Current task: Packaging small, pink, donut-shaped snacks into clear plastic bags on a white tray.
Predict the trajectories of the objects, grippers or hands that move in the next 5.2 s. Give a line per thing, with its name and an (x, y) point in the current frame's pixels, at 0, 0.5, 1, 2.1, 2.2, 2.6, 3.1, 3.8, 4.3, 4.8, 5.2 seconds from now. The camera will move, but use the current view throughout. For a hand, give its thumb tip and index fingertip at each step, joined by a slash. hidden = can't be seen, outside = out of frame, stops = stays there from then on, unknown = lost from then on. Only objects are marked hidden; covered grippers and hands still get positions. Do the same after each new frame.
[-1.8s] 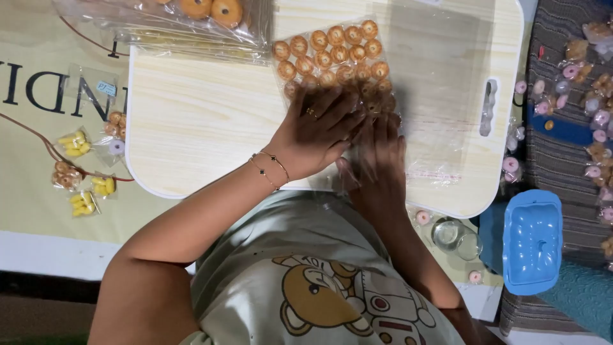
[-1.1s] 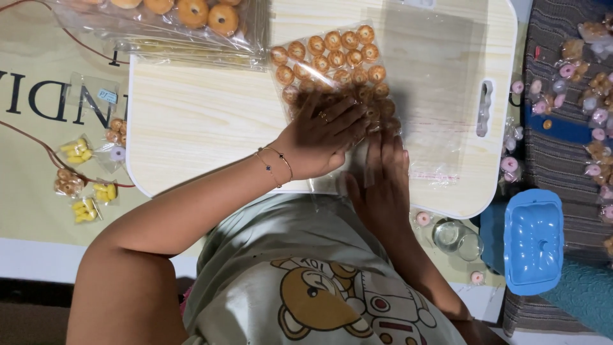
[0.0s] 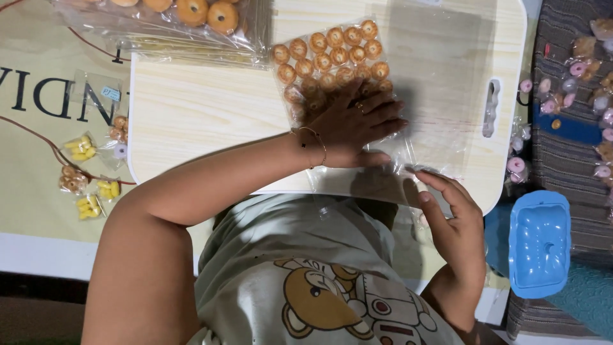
left hand: (387, 159)/(400, 122) (369, 99)/(378, 61) (382, 114)/(387, 66) (342, 78)/(341, 43) (343, 63)/(345, 23) (337, 78)/(331, 37) (341, 116)/(335, 73) (284, 189)/(309, 138) (284, 186)/(294, 163) (280, 156)/(290, 146) (286, 122)/(285, 130)
right hand: (422, 194)/(417, 174) (419, 191)/(415, 168) (416, 191)/(412, 169) (348, 94)/(357, 52) (359, 76)/(364, 44) (350, 61)/(362, 21) (344, 92)/(356, 49) (375, 214)/(388, 160) (364, 193)/(365, 169) (382, 170)/(380, 164) (397, 138)/(387, 143)

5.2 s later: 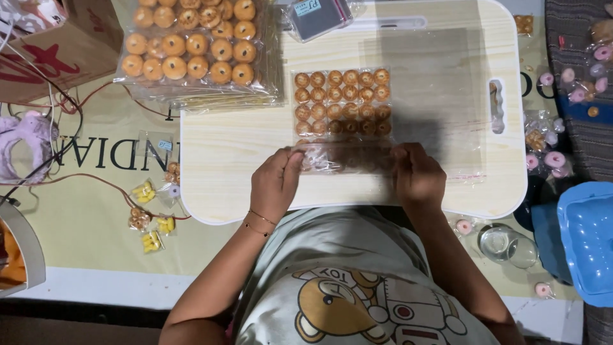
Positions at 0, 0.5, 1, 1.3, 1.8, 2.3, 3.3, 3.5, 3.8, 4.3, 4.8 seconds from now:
clear bag of orange donut snacks: (343, 121) (342, 120) (335, 119) (335, 118) (335, 119) (334, 117) (335, 111) (341, 99) (392, 84) (405, 87) (388, 89)
left hand: (300, 154)/(302, 161) (306, 139)/(301, 143) (300, 143)/(295, 146) (297, 140)/(289, 121) (298, 147)/(299, 130) (334, 178)/(326, 156) (328, 158)/(324, 136) (322, 163)/(312, 132) (370, 171)/(368, 156) (377, 127)/(382, 114) (351, 157)/(349, 127)
right hand: (400, 150)/(393, 156) (391, 136)/(396, 141) (384, 130)/(392, 134) (376, 128)/(396, 124) (378, 123)/(386, 119) (380, 123)/(387, 119) (332, 154)/(327, 136) (349, 139)/(340, 119) (423, 99)/(416, 100) (459, 107)/(439, 108) (449, 157)/(468, 149)

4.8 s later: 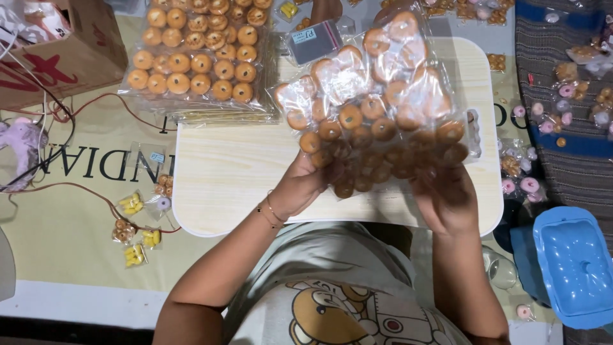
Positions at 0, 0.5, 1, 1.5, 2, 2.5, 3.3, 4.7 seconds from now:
clear bag of orange donut snacks: (372, 107) (322, 129) (199, 32) (199, 38) (201, 42) (197, 36) (203, 50) (203, 56)
left hand: (337, 170)/(336, 141) (281, 171)/(284, 125) (134, 6)/outside (138, 27)/(135, 18) (145, 41)/(151, 14) (85, 1)/(135, 22) (130, 32)/(180, 32) (187, 165)/(181, 163)
right hand: (428, 171)/(444, 163) (380, 150)/(376, 116) (265, 48)/(275, 6) (257, 56)/(265, 20) (262, 56)/(271, 22) (314, 32)/(308, 33) (268, 28)/(260, 38) (466, 155)/(491, 140)

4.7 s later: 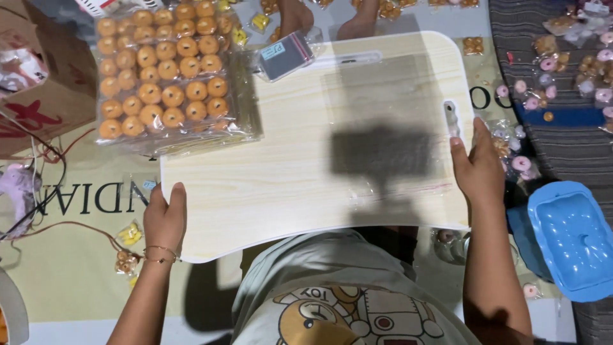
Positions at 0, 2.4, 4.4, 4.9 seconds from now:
white wood-grain tray table: (314, 144) (305, 165) hidden hidden
left hand: (178, 189)/(173, 187) (158, 203)/(156, 195) unknown
right hand: (456, 143)/(480, 124) (443, 146)/(458, 122) (491, 145)/(507, 135) (473, 127)/(479, 119)

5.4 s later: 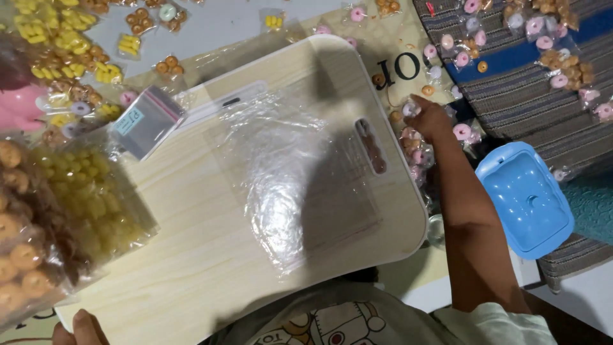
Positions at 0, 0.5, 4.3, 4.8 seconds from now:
bunch of wrapped lilac and peach donuts: (414, 109) (474, 67) (156, 205) (156, 205)
bunch of wrapped pink donuts: (464, 134) (464, 134) (464, 140) (450, 129)
right hand: (412, 121)/(416, 98) (460, 79)/(467, 55) (449, 139)/(458, 137) (445, 128)/(455, 126)

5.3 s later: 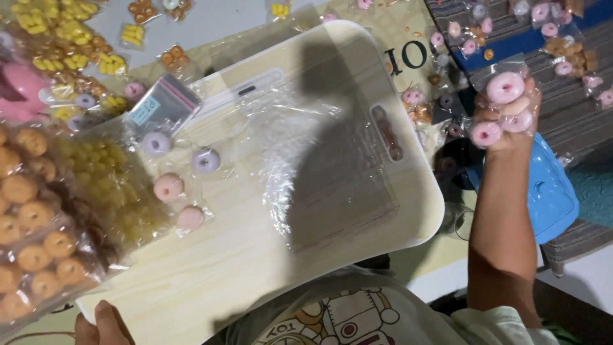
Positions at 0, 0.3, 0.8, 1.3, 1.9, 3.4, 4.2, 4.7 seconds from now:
white wood-grain tray table: (261, 182) (264, 175) (264, 181) (263, 181) (255, 175) (253, 184) (278, 159) (278, 159)
bunch of wrapped pink donuts: (503, 107) (315, 128) (188, 196) stops
small bunch of wrapped pink and peach donuts: hidden hidden hidden (452, 140) (452, 140) (433, 145) hidden hidden
left hand: (99, 308)/(111, 308) (109, 296)/(118, 299) (111, 305)/(119, 311) (99, 299)/(111, 306) (99, 291)/(106, 300) (106, 302)/(112, 302) outside (121, 344)/outside
right hand: (532, 84)/(520, 77) (305, 107)/(292, 97) (275, 113)/(245, 88) (492, 162)/(488, 151) (415, 179)/(426, 175) (476, 99)/(407, 125) unknown

